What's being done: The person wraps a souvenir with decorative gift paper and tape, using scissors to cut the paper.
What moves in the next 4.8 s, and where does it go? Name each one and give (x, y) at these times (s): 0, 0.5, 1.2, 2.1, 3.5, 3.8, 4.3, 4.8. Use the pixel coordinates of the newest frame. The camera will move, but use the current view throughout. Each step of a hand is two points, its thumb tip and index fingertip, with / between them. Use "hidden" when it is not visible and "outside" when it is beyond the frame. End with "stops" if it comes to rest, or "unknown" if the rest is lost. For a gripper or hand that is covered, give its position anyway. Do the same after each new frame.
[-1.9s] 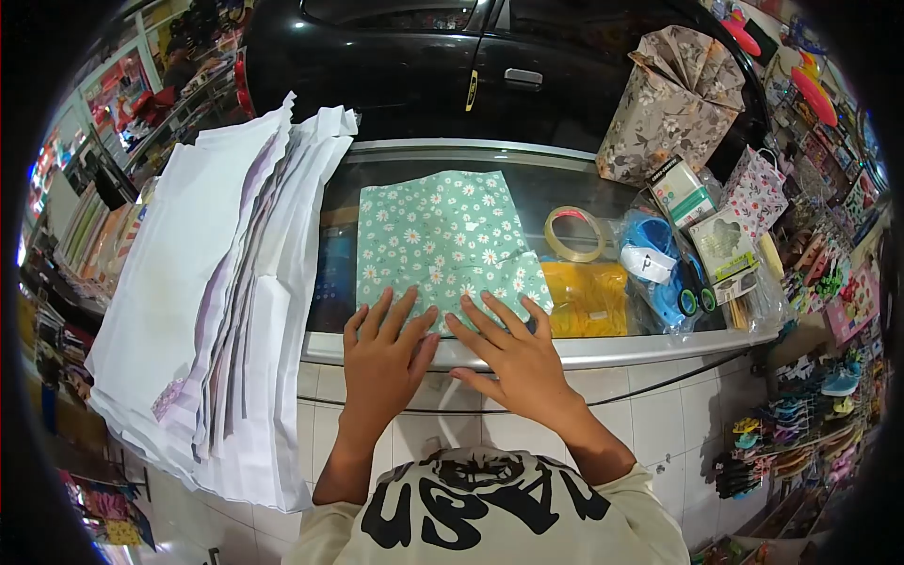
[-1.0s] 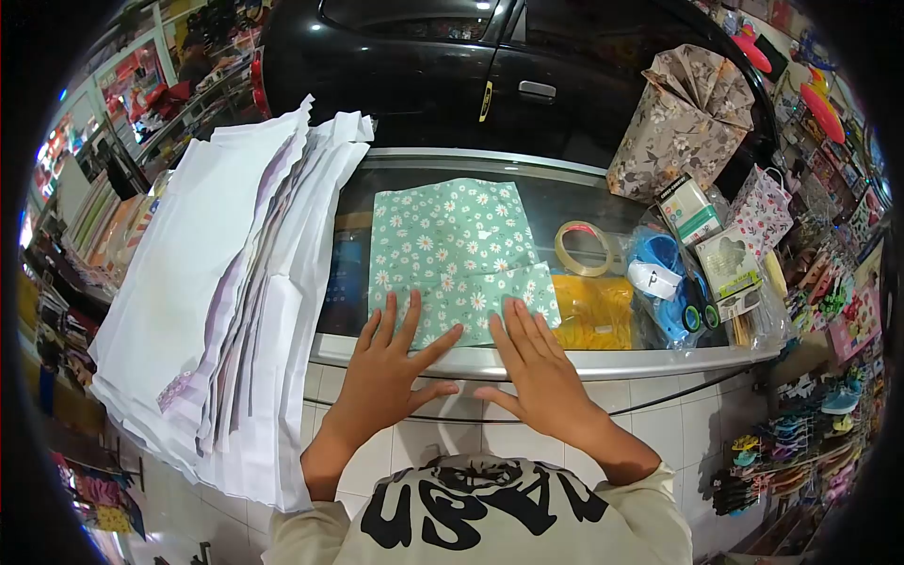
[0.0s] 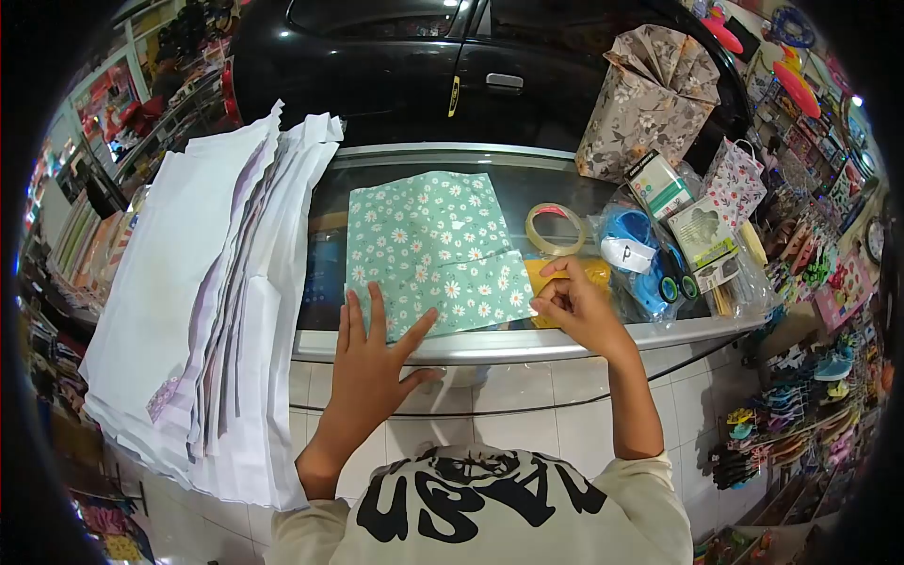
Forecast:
green daisy-print gift paper: (431, 254) (429, 253) (433, 254) (443, 246) (441, 260) (445, 263) (450, 277) (451, 272)
left hand: (433, 375)/(434, 313) (435, 387)/(429, 309) (444, 325)/(421, 273) (445, 323)/(403, 262) (383, 313)/(357, 274) (377, 315)/(352, 277) (378, 328)/(365, 314) (413, 337)/(415, 293)
right hand: (537, 303)/(541, 276) (444, 371)/(456, 288) (467, 329)/(469, 272) (453, 338)/(470, 268) (511, 311)/(541, 255) (530, 313)/(555, 261) (541, 323)/(553, 278) (550, 325)/(554, 306)

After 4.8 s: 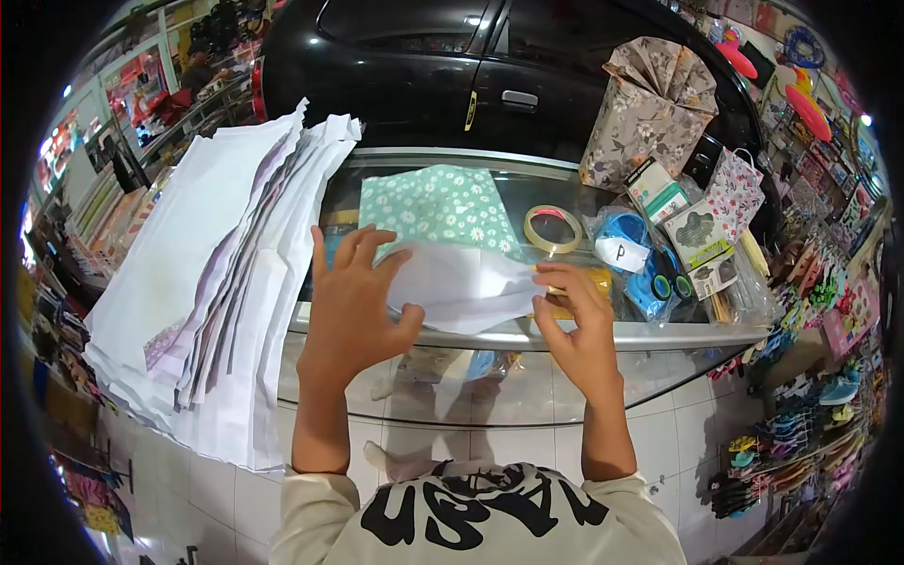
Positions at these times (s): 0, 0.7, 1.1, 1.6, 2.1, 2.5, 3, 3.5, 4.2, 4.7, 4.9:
green daisy-print gift paper: (441, 246) (443, 236) (451, 230) (451, 233) (450, 239) (455, 237) (442, 245) (443, 240) (442, 247) (438, 237) (437, 232)
left hand: (400, 305)/(406, 265) (453, 292)/(462, 289) (442, 312)/(453, 299) (436, 303)/(454, 300) (483, 315)/(463, 260) (478, 300)/(466, 258) (470, 260)/(455, 256) (452, 313)/(448, 295) (476, 344)/(462, 309) (410, 299)/(379, 253) (438, 303)/(427, 265)
right hand: (533, 305)/(538, 286) (508, 309)/(518, 258) (517, 315)/(520, 260) (511, 324)/(513, 268) (503, 334)/(496, 285) (495, 351)/(497, 291) (496, 355)/(495, 291) (510, 362)/(491, 290) (506, 371)/(479, 313) (489, 360)/(470, 290) (491, 363)/(471, 287)

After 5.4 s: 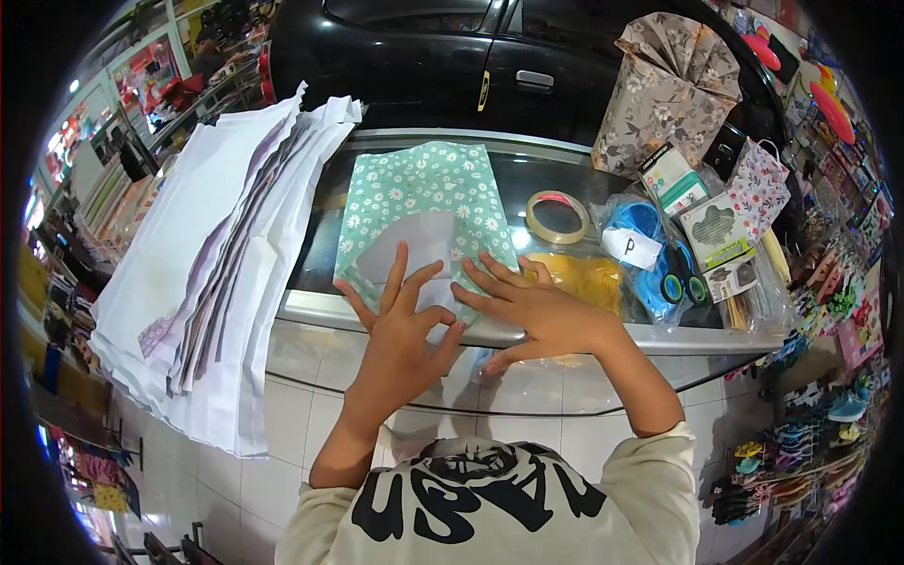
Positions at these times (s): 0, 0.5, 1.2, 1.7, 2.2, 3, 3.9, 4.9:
green daisy-print gift paper: (424, 226) (418, 235) (419, 231) (420, 237) (406, 237) (409, 233) stops
left hand: (459, 330)/(450, 330) (380, 300)/(356, 255) (397, 316)/(391, 274) (395, 335)/(379, 257) (380, 348)/(388, 274) (449, 355)/(436, 302) (459, 357)/(453, 289) (472, 361)/(465, 293)
right hand: (489, 379)/(459, 293) (489, 324)/(466, 296) (479, 313)/(461, 258) (482, 315)/(460, 258) (473, 320)/(442, 267) (495, 328)/(473, 305) (537, 315)/(528, 281) (523, 282)/(506, 272)

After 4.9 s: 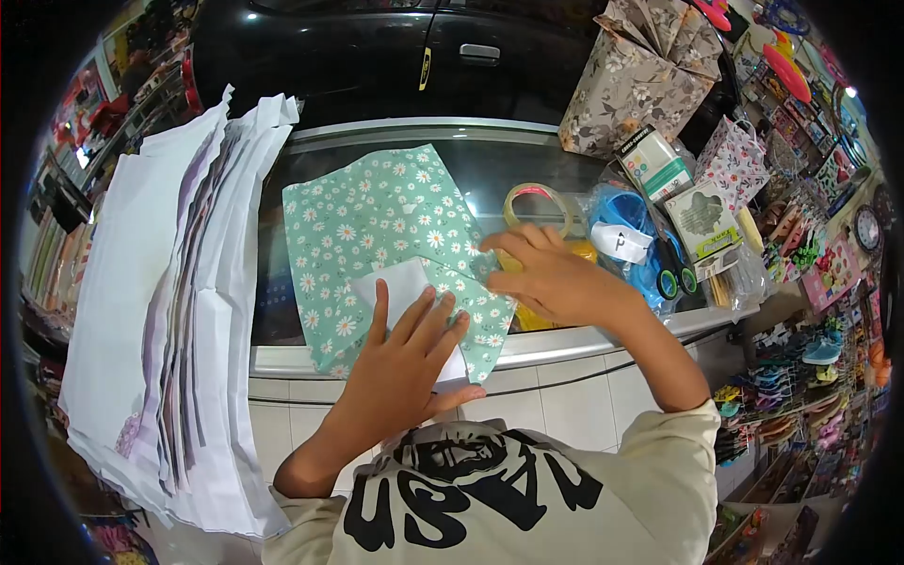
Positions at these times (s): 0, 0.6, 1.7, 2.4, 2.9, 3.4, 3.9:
left hand: (481, 395)/(459, 322) (480, 397)/(458, 320) (481, 399)/(459, 323) (481, 395)/(462, 322) (481, 390)/(464, 320) (480, 392)/(463, 320) (472, 339)/(453, 312)
right hand: (517, 297)/(498, 289) (496, 286)/(488, 288) (442, 266)/(434, 260) (444, 279)/(427, 249) (442, 268)/(386, 208) (404, 253)/(382, 202) (523, 337)/(509, 302)

